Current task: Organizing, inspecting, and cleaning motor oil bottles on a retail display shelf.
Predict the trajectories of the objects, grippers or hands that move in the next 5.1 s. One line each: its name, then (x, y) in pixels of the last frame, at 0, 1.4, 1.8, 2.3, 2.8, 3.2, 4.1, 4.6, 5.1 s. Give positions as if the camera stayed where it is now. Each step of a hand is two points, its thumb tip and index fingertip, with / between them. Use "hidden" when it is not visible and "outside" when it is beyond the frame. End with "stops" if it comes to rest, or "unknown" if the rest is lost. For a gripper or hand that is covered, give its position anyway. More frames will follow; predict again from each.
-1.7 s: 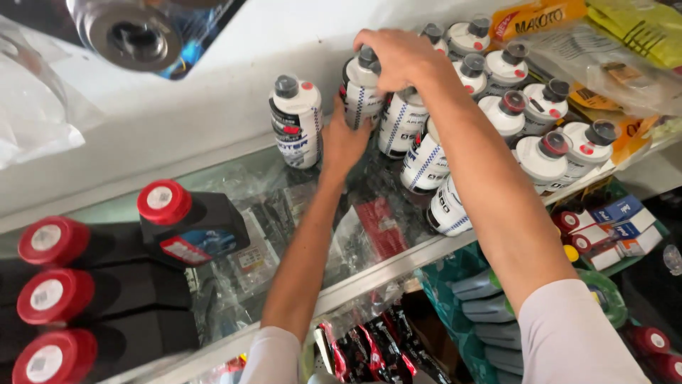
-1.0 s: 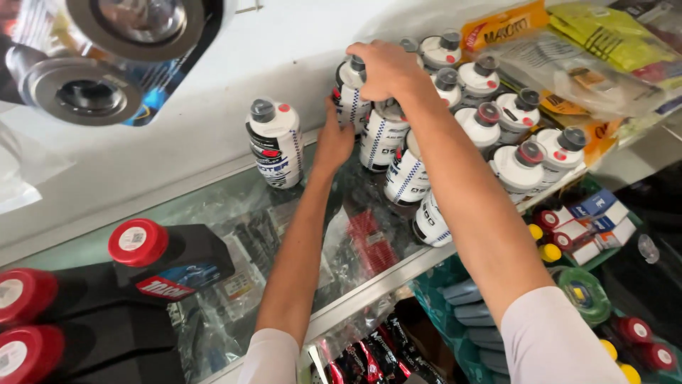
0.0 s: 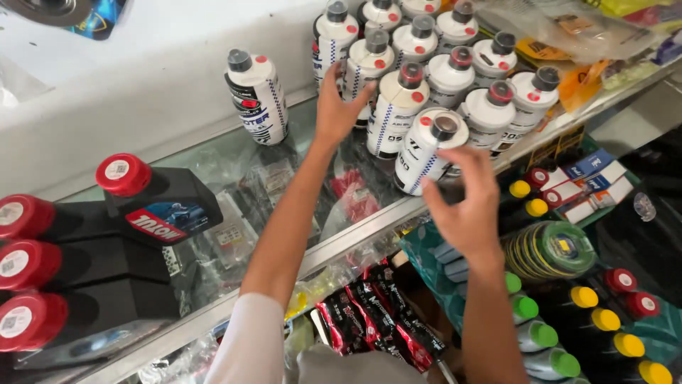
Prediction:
white scooter oil bottle with grey cap: (367, 73) (305, 126) (305, 192) (395, 295) (432, 380) outside outside outside outside
left hand: (372, 89)/(340, 68) (317, 153)/(280, 115) (327, 225)/(285, 170) (398, 307)/(373, 254) (403, 364)/(382, 325) (388, 364)/(378, 328) (340, 364)/(343, 341) (346, 371)/(366, 358) outside/(352, 351)
right hand: (424, 181)/(439, 154) (289, 147)/(328, 110) (293, 219)/(314, 161) (440, 224)/(429, 209) outside/(422, 376) outside/(412, 356) outside/(385, 323) outside/(396, 377) outside

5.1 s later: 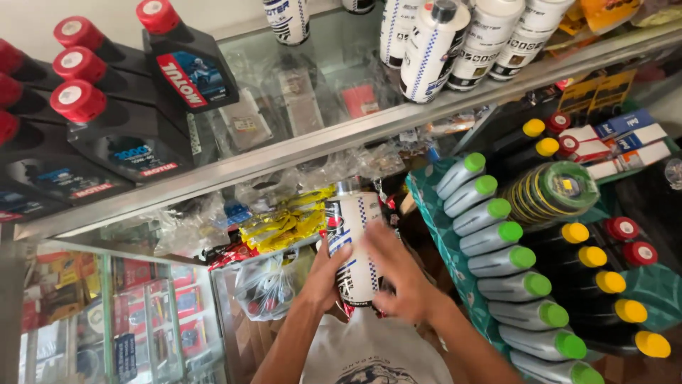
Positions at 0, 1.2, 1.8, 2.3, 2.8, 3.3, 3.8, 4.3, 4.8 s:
white scooter oil bottle with grey cap: (356, 245) (368, 257) (366, 258) (367, 260) (369, 258) (370, 259) (361, 247) (357, 256) (370, 254)
left hand: (345, 248)/(345, 228) (345, 256)/(363, 253) (343, 259)/(362, 258) (346, 257)/(364, 255) (343, 244)/(360, 246) (343, 244)/(364, 245) (335, 239)/(357, 234) (335, 249)/(354, 241) (346, 253)/(362, 242)
right hand: (371, 296)/(358, 241) (373, 265)/(363, 205) (368, 291)/(354, 227) (370, 279)/(364, 211) (376, 276)/(368, 204) (386, 258)/(378, 196) (384, 272)/(377, 212) (385, 294)/(381, 233) (389, 248)/(386, 191)

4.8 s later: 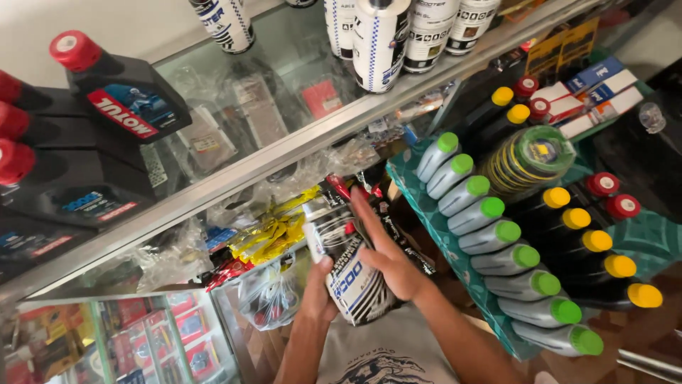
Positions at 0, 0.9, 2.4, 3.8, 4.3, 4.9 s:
white scooter oil bottle with grey cap: (347, 261) (337, 246) (364, 229) (439, 232) (329, 132) (266, 39)
small dark grey wiping cloth: hidden (393, 265) (398, 228) (428, 217) (380, 147) (327, 68)
left hand: (327, 261)/(344, 246) (353, 280)/(334, 215) (386, 263)/(355, 208) (434, 265)/(400, 206) (361, 185)/(320, 126) (315, 65)/(252, 35)
right hand: (358, 260)/(350, 199) (402, 258)/(390, 249) (377, 248)/(376, 213) (442, 240)/(432, 210) (367, 207)/(356, 187) (312, 72)/(326, 54)

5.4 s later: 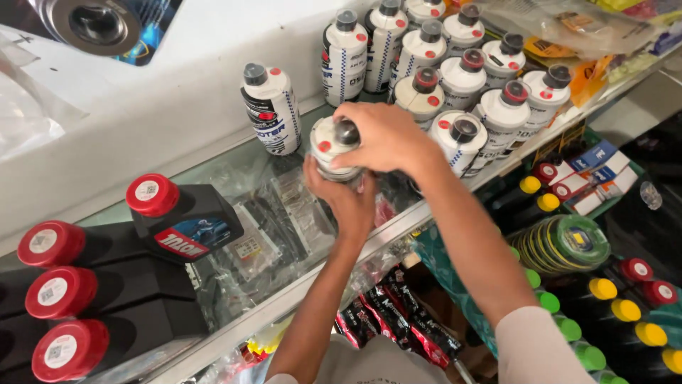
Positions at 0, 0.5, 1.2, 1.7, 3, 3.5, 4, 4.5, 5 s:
white scooter oil bottle with grey cap: (337, 151) (356, 124) (375, 92) (374, 82) (378, 107) stops
white scooter oil bottle with reddish cap: (418, 100) (418, 100) (418, 100) (418, 100) (349, 158) (359, 189) (416, 305) (447, 342) (399, 330)
small dark grey wiping cloth: hidden hidden (435, 52) (451, 75) hidden hidden hidden hidden hidden
left hand: (371, 167)/(316, 156) (369, 155)/(330, 120) (382, 129)/(346, 93) (376, 110)/(349, 91) (369, 194)/(343, 143) (373, 226)/(344, 174) (410, 305)/(371, 272) (441, 361)/(416, 321) (392, 355)/(377, 317)
right hand: (329, 163)/(342, 126) (382, 98)/(354, 93) (426, 61)/(423, 32) (432, 72)/(442, 44) (348, 178)/(349, 114) (345, 219)/(362, 172) (430, 301)/(448, 279) outside outside

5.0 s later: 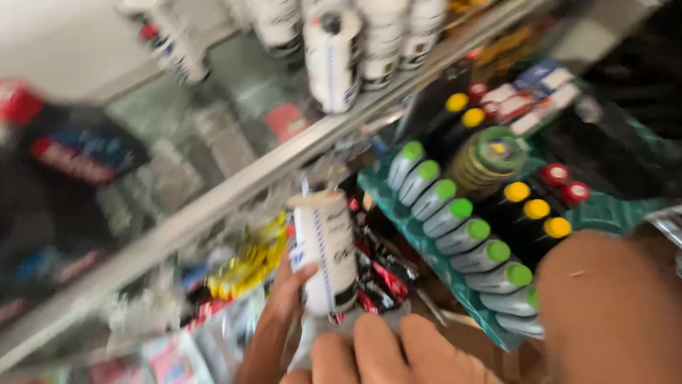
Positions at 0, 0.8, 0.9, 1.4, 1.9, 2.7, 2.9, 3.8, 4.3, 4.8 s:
white scooter oil bottle with reddish cap: (323, 252) (323, 266) (327, 256) (347, 254) (349, 272) (334, 265) (349, 274) (332, 265) (347, 258) (332, 268)
small dark grey wiping cloth: hidden hidden (327, 243) (343, 227) hidden hidden hidden hidden hidden hidden
left hand: (317, 275)/(310, 246) (333, 261)/(323, 240) (328, 251)/(322, 235) (330, 246)/(339, 236) (345, 262)/(339, 243) (317, 265)/(340, 254) (328, 271)/(347, 259) (319, 262)/(342, 255) (334, 268)/(331, 236) (355, 287)/(327, 237)
right hand: (352, 329)/(339, 332) (309, 296)/(325, 219) (313, 336)/(318, 266) (327, 322)/(330, 252) (348, 292)/(365, 209) (341, 350)/(347, 284) (359, 311)/(373, 230) (332, 319)/(345, 256) (346, 330)/(380, 252) (357, 328)/(373, 242)

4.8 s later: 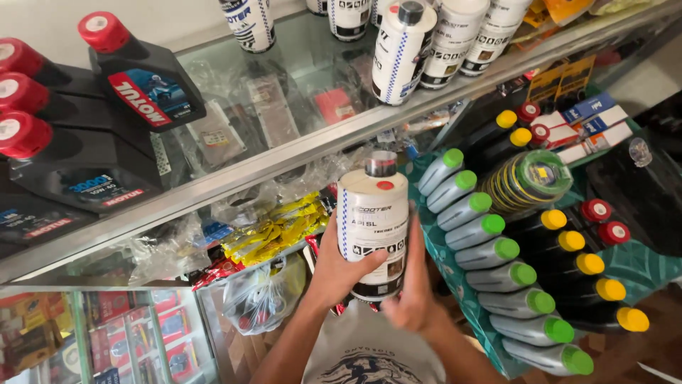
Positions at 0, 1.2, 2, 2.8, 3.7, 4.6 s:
white scooter oil bottle with reddish cap: (373, 229) (354, 247) (345, 233) (380, 237) (359, 239) (397, 235)
small dark grey wiping cloth: hidden hidden (377, 230) hidden (399, 219) hidden
left hand: (384, 256)/(360, 205) (343, 259)/(348, 226) (325, 241)/(347, 226) (390, 262)/(365, 205) (340, 254)/(353, 227) (381, 258)/(375, 193)
right hand: (380, 294)/(411, 215) (368, 284)/(386, 202) (355, 314)/(365, 246) (391, 288)/(421, 205) (370, 312)/(394, 238) (371, 309)/(417, 235)

